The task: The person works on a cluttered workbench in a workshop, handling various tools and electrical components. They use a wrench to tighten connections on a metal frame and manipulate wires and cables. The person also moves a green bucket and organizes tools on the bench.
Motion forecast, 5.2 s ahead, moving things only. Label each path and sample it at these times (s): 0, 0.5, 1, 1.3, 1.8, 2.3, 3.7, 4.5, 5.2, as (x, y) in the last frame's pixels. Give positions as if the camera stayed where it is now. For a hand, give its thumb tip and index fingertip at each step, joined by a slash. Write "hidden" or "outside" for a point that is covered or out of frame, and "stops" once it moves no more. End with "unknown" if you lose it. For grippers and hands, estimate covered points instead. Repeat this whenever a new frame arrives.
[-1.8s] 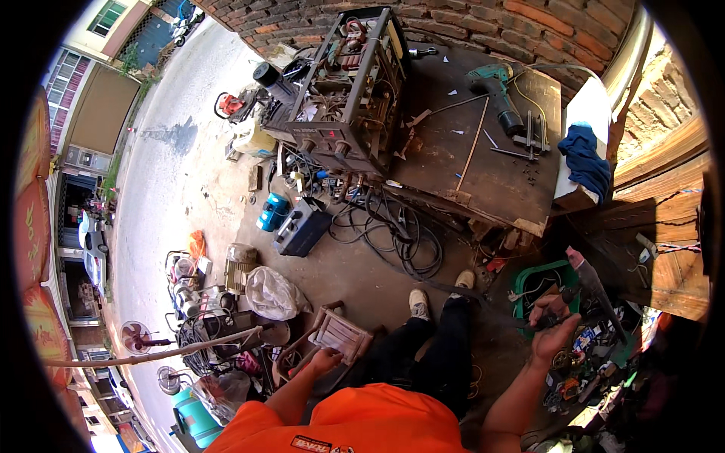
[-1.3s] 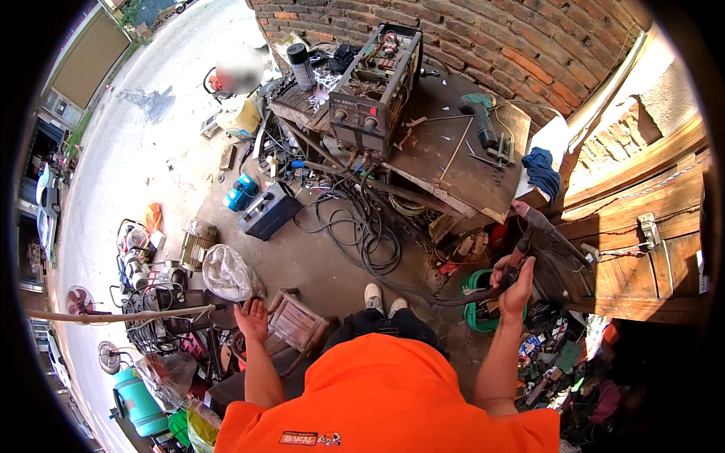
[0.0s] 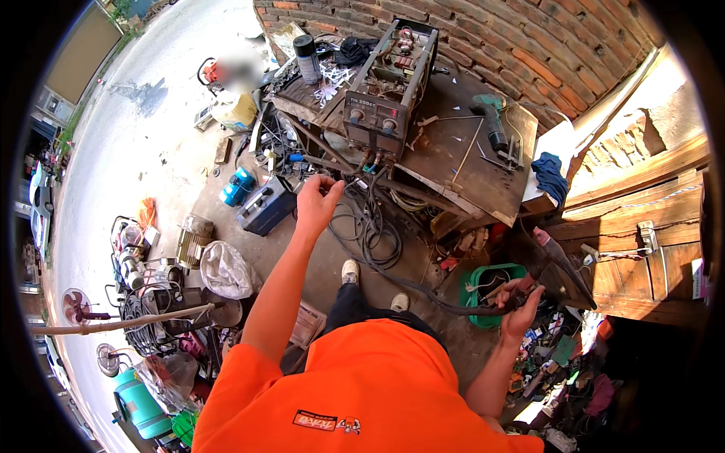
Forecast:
TIG welding torch with pink nozzle: (532, 283) (523, 296) (520, 278) (530, 281) (514, 259) (513, 260) (518, 278) (505, 263) (507, 265)
left hand: (340, 185)/(332, 187) (376, 130)/(341, 120) (375, 131)/(336, 118) (327, 203)/(310, 193) (298, 326)/(295, 332) (303, 334)/(295, 336) (355, 130)/(352, 96) (296, 315)/(289, 312) (301, 345)/(295, 342)
right hand: (545, 288)/(512, 287) (528, 316)/(496, 300) (534, 293)/(498, 279) (540, 298)/(506, 284) (527, 275)/(494, 272) (529, 270)/(494, 272) (531, 291)/(503, 285) (519, 272)/(490, 280) (521, 271)/(491, 284)

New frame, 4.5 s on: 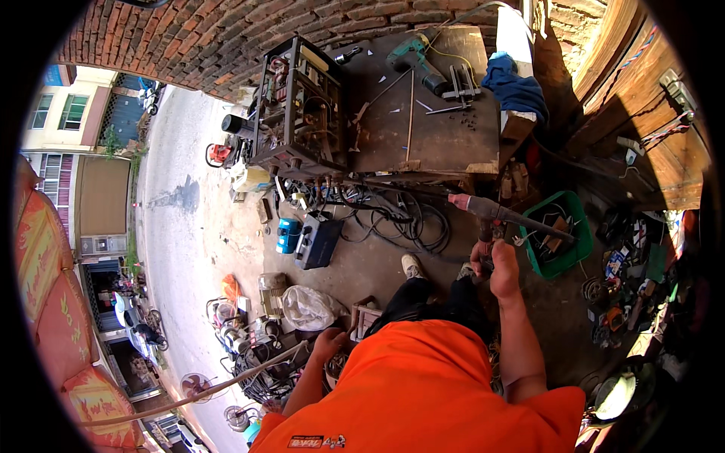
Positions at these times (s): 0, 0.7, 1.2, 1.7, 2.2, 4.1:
left hand: (343, 334)/(341, 332) (356, 357)/(354, 355) (359, 356)/(357, 355) (360, 353)/(357, 353) (363, 353)/(360, 351) (363, 351)/(361, 347)
right hand: (504, 239)/(477, 258) (514, 233)/(487, 258) (513, 229)/(481, 254) (514, 234)/(483, 256) (515, 238)/(483, 257) (513, 224)/(482, 264)

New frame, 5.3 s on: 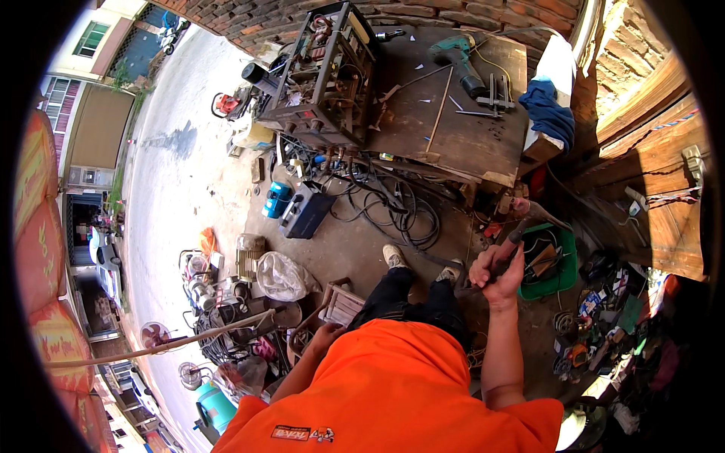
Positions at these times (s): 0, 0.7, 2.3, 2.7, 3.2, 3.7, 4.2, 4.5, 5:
TIG welding torch with pink nozzle: (512, 240) (508, 246) (444, 255) (487, 207) (468, 42) (459, 53) (457, 59) stops
left hand: (343, 329)/(340, 329) (354, 321)/(354, 321) (349, 300)/(350, 306) (340, 301)/(342, 305) (342, 325)/(345, 328) (369, 351)/(369, 353) (365, 350)/(365, 353) (361, 347)/(362, 349) (362, 330)/(362, 333)
right hand: (525, 241)/(491, 265) (530, 246)/(490, 269) (482, 261)/(435, 267) (533, 211)/(478, 205) (467, 45)/(462, 59) (442, 56)/(446, 58) (457, 75)/(475, 69) (441, 188)/(440, 187) (434, 119)/(429, 126)

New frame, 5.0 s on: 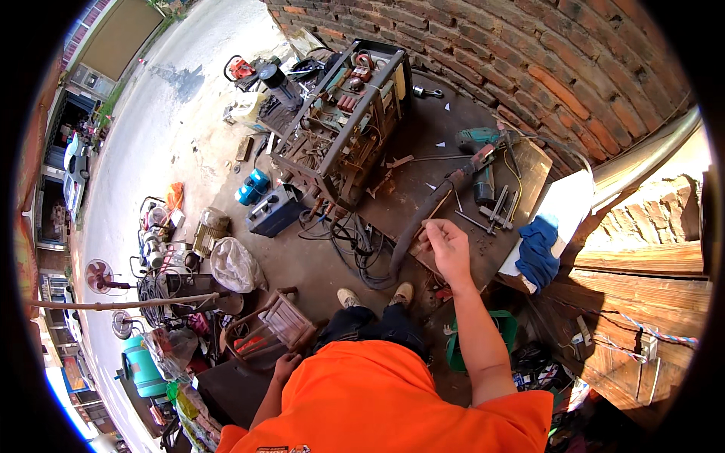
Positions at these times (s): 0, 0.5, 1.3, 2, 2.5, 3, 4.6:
small wooden chair: (279, 323) (279, 323) (279, 323) (279, 323) hidden hidden (283, 339)
left hand: (298, 356)/(297, 357) (311, 391)/(310, 393) (313, 378)/(312, 380) (267, 185)/(273, 186) (375, 62)/(392, 74) (381, 70)/(389, 80) (285, 111)/(292, 108)
right hand: (432, 220)/(424, 220) (410, 31)/(397, 50) (453, 59)/(438, 65) (413, 310)/(404, 311) (308, 386)/(301, 382) (236, 372)/(230, 368) (276, 347)/(271, 347)

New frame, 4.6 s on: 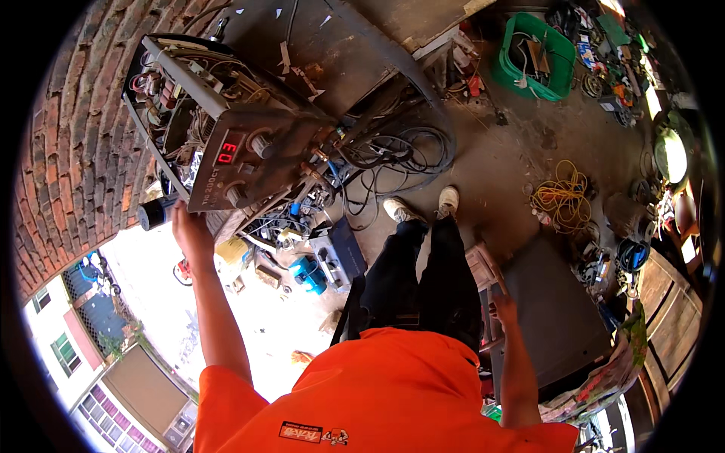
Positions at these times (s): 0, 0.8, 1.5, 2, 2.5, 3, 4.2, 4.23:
small wooden chair: (485, 283) (457, 281) hidden hidden hidden hidden hidden hidden
left hand: (198, 205)/(198, 196) (388, 269)/(389, 265) (426, 195)/(426, 191) stops
right hand: (494, 294)/(492, 301) (502, 274)/(503, 266) (480, 194)/(482, 188) (477, 190)/(480, 185) (483, 195)/(487, 193) (449, 179)/(450, 172) (391, 192)/(389, 182) (391, 192)/(389, 182)

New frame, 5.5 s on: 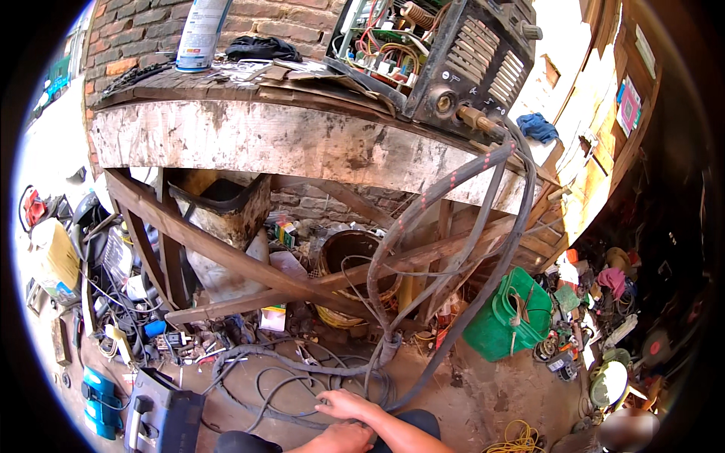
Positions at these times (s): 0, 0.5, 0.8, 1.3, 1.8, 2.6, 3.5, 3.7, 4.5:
left hand: (372, 442)/(372, 434) (367, 440)/(366, 429) (369, 440)/(369, 427) (365, 441)/(366, 431) (359, 438)/(358, 428) (356, 440)/(357, 427) outside/(363, 451) outside (387, 432)/(383, 416)

